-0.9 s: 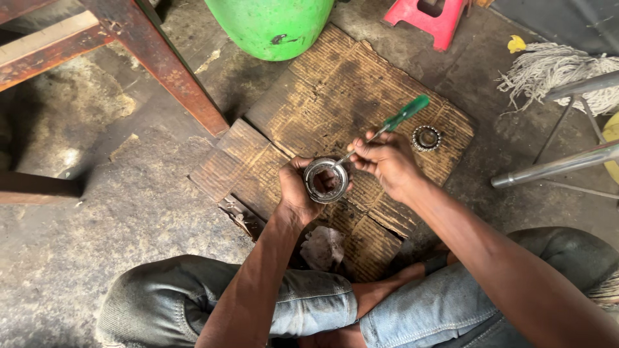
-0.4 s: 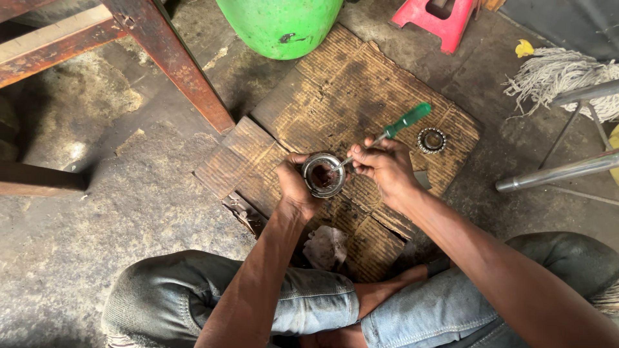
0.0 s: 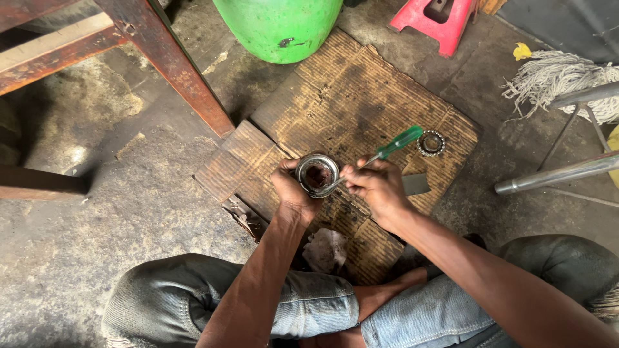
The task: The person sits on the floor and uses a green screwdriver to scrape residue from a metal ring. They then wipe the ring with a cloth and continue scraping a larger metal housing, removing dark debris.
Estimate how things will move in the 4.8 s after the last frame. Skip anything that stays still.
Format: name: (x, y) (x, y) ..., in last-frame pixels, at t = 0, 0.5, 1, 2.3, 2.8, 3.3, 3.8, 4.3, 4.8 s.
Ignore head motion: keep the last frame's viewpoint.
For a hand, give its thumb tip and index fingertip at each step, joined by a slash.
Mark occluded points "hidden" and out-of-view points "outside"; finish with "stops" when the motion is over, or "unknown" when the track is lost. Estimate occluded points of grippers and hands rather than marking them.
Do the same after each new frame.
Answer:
green-handled screwdriver: (375, 157) (384, 155) (373, 159) (407, 130) (406, 126) (402, 121) (400, 125) (409, 120) (397, 122)
round metal ring housing: (317, 175) (309, 167) (314, 168) (320, 164) (327, 172) (325, 165) (331, 169) stops
left hand: (294, 158)/(323, 151) (282, 161)/(306, 148) (287, 165)/(306, 151) (300, 149)/(327, 140) (334, 153)/(335, 160) (316, 143)/(332, 136) (328, 143)/(336, 137) (327, 143)/(336, 139) (331, 145)/(339, 143)
right hand: (352, 155)/(355, 163) (355, 162)/(359, 163) (352, 158)/(354, 163) (376, 134)/(384, 132) (376, 132)/(382, 133) (376, 131)/(378, 131) (369, 139)/(375, 134) (372, 135)/(378, 132) (366, 141)/(369, 138)

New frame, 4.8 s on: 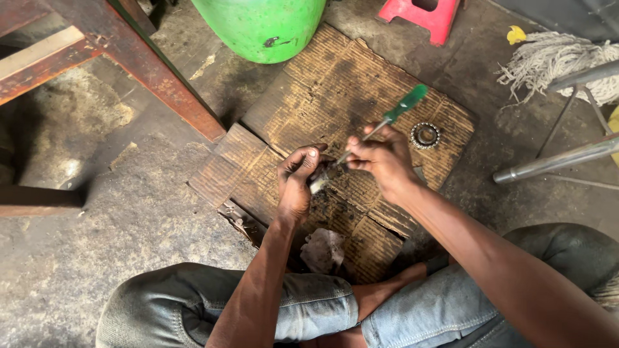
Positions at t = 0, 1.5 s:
right hand: (352, 144)/(355, 141) (340, 155)/(349, 148)

